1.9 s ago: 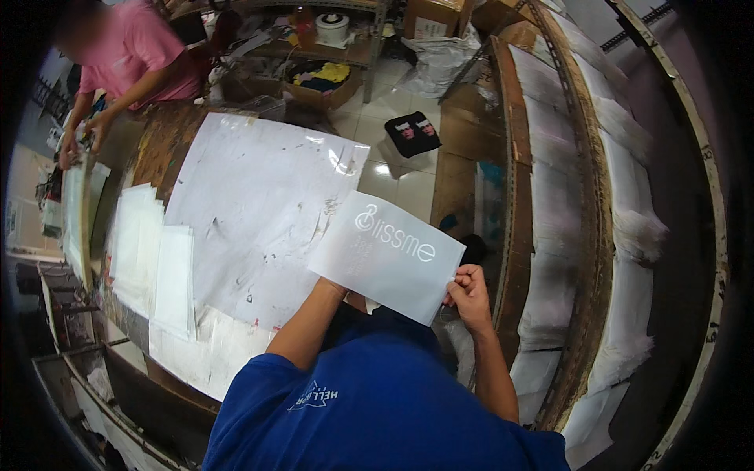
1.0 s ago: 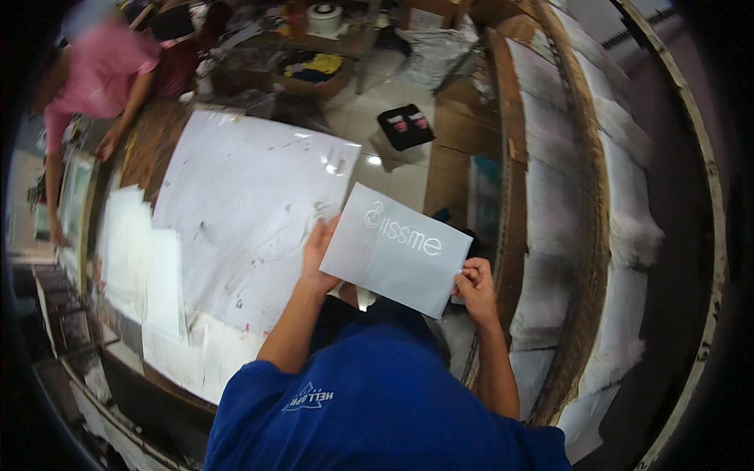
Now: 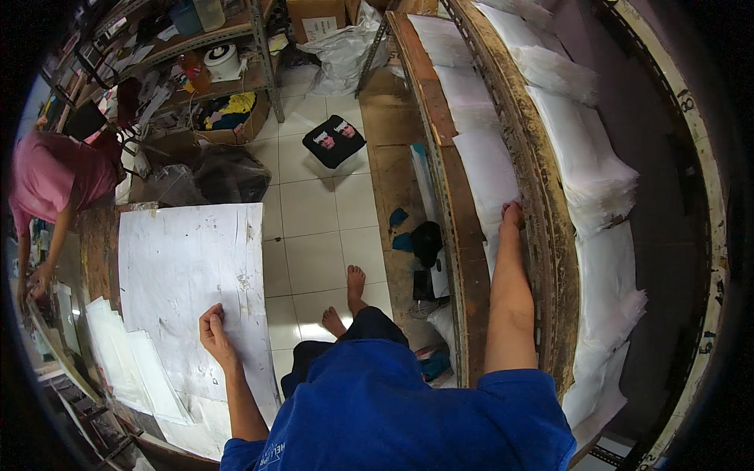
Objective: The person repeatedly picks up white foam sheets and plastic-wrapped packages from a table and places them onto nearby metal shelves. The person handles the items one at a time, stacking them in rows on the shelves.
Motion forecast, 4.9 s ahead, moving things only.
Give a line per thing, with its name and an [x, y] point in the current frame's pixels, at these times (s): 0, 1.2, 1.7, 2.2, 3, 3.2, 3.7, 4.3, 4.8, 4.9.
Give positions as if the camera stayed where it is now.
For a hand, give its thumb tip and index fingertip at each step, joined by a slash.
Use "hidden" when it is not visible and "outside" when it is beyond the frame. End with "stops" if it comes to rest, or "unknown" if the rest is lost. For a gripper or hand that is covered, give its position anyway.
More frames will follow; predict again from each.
translucent printed plastic bag: [487, 168] [490, 189] [490, 189] [490, 189] hidden hidden hidden hidden hidden hidden
translucent printed plastic bag: hidden hidden [133, 320] [193, 311] [487, 281] [542, 256] [531, 275] [516, 267] hidden hidden
left hand: [211, 316]/[218, 309] [223, 314]/[226, 306] [172, 328]/[163, 326] [232, 334]/[230, 337] [249, 347]/[249, 342] [247, 346]/[245, 343] [244, 347]/[242, 345] [255, 348]/[255, 345] [221, 371]/[208, 365] [219, 374]/[204, 369]
right hand: [512, 199]/[507, 201] [435, 230]/[434, 227] [376, 276]/[375, 274] [314, 325]/[311, 317] [521, 303]/[524, 300] [563, 300]/[563, 304] [569, 292]/[566, 299] [524, 286]/[520, 287] [362, 313]/[359, 310] [358, 311]/[355, 308]

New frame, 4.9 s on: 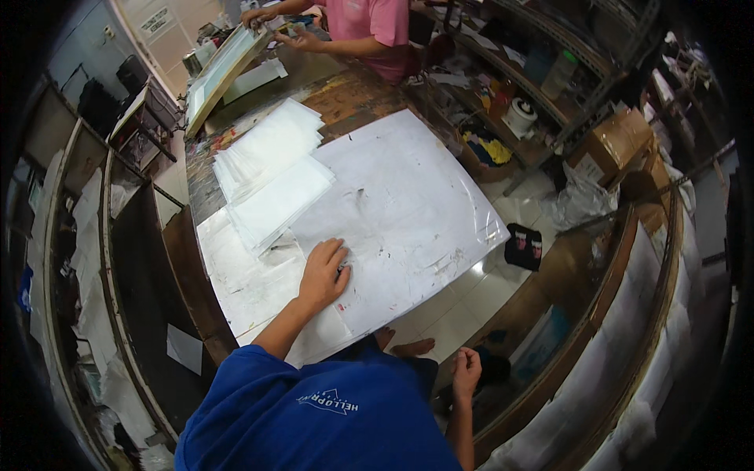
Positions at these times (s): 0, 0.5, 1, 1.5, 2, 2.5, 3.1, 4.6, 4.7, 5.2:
translucent printed plastic bag: [253, 80] [253, 80] [253, 80] [253, 80] [303, 168] [389, 272] [393, 283] [546, 427] [538, 431] [532, 434]
left hand: [347, 268]/[347, 252] [350, 268]/[348, 250] [346, 261]/[344, 247] [308, 194]/[303, 178] [309, 198]/[308, 199] [411, 331]/[406, 329] [415, 350]/[411, 345] [330, 283]/[328, 283] stops
right hand: [463, 353]/[461, 349] [459, 332]/[458, 328] [462, 324]/[461, 321] [467, 337]/[465, 334] [457, 334]/[458, 331] [421, 333]/[423, 317] [427, 343]/[427, 336] [531, 461]/[528, 459] [526, 463]/[522, 460] [520, 463]/[516, 461]

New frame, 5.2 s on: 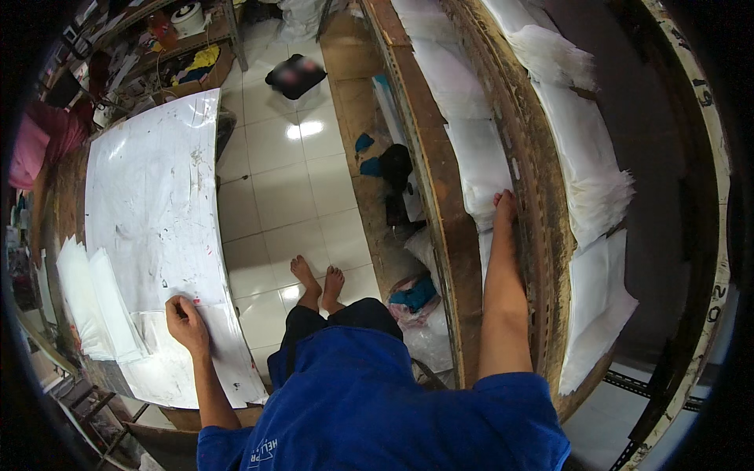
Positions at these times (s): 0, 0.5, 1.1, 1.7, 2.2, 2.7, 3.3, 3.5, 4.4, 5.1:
translucent printed plastic bag: hidden hidden hidden hidden hidden hidden hidden hidden [98, 244] [207, 298]
left hand: [181, 299]/[183, 300] [182, 299]/[185, 301] [184, 297]/[185, 297] [185, 297]/[187, 296] [185, 296]/[186, 295] [181, 299]/[183, 301] [182, 299]/[183, 299] [188, 302]/[189, 304] [130, 253]/[128, 254] [254, 338]/[251, 335]
right hand: [508, 189]/[504, 191] [454, 216]/[456, 210] [340, 291]/[340, 288] [348, 315]/[351, 311] [379, 305]/[380, 304] [441, 253]/[443, 253] [441, 252]/[443, 252] [442, 251]/[443, 249] [387, 288]/[387, 283] [273, 337]/[265, 302]

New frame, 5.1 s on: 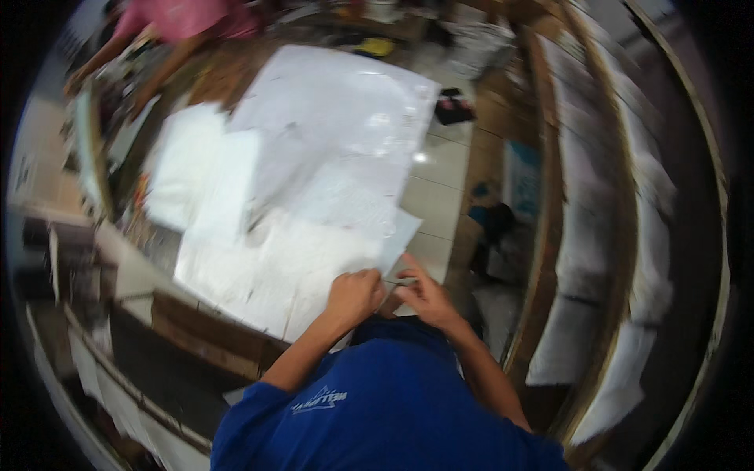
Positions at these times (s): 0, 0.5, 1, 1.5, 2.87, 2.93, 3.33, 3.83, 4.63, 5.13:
translucent printed plastic bag: [359, 230] [422, 278] [559, 319] [562, 345] [564, 335] stops
translucent printed plastic bag: hidden hidden hidden hidden hidden hidden hidden hidden [194, 140] [216, 139]
left hand: [377, 285]/[373, 282] [401, 310]/[399, 308] [333, 261]/[330, 258] [324, 256]/[319, 256] [334, 262]/[333, 263] [332, 264]/[331, 265] [345, 260]/[344, 260] [345, 261]/[345, 261] [293, 224]/[290, 217] [240, 159]/[233, 155]
right hand: [399, 291]/[403, 260] [447, 310]/[444, 302] [579, 355]/[581, 355] [582, 365]/[584, 366] [447, 327]/[446, 322] [433, 334]/[431, 328] [444, 306]/[443, 300] [414, 317]/[415, 311] [413, 308]/[415, 299] [424, 317]/[427, 307]

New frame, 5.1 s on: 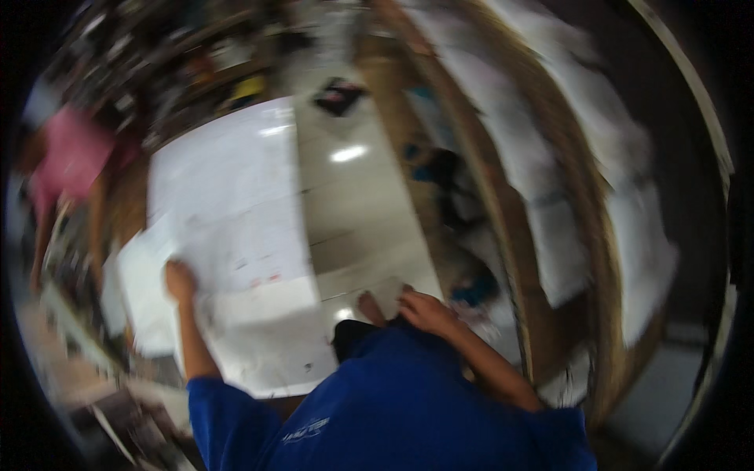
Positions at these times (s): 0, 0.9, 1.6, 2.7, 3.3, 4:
translucent printed plastic bag: [153, 259] [327, 238] [456, 271] [544, 250] [559, 255] [559, 255]
left hand: [181, 263]/[176, 262] [343, 294]/[341, 293] [427, 322]/[421, 317] [304, 296]/[291, 282] [310, 296]/[295, 282] [185, 314]/[176, 307]
right hand: [403, 310]/[402, 299] [399, 303]/[406, 271] [478, 277]/[479, 265] [564, 276]/[558, 283] [527, 267]/[530, 258] [395, 317]/[396, 313]

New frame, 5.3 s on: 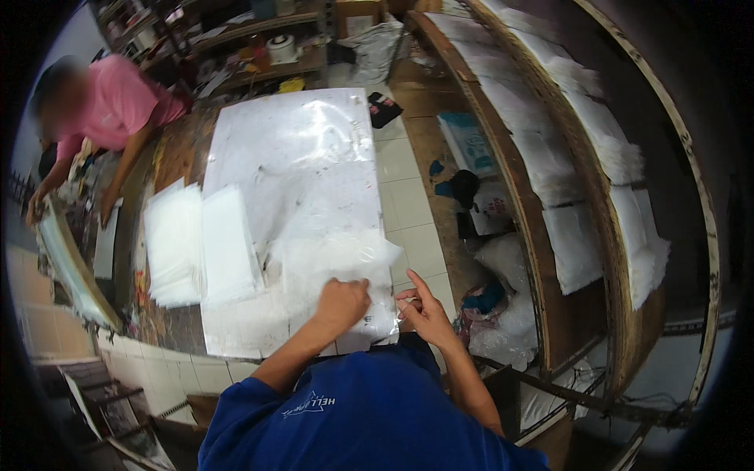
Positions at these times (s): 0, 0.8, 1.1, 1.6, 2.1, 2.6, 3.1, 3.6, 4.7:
translucent printed plastic bag: [342, 265] [394, 274] [392, 268] [425, 271] [483, 286] [429, 314] [419, 308] [414, 298] [430, 310]
left hand: [361, 294]/[359, 292] [346, 323]/[340, 320] [335, 312]/[330, 311] [313, 293]/[308, 282] [298, 268]/[288, 247] [278, 239]/[250, 228] [241, 243]/[218, 233] [231, 243]/[211, 234] [274, 274]/[263, 260]
right hand: [404, 302]/[405, 281] [433, 298]/[430, 295] [433, 294]/[431, 292] [469, 296]/[467, 293] [502, 294]/[504, 290] [461, 300]/[461, 299] [449, 294]/[450, 294] [438, 291]/[439, 292] [454, 299]/[455, 299]

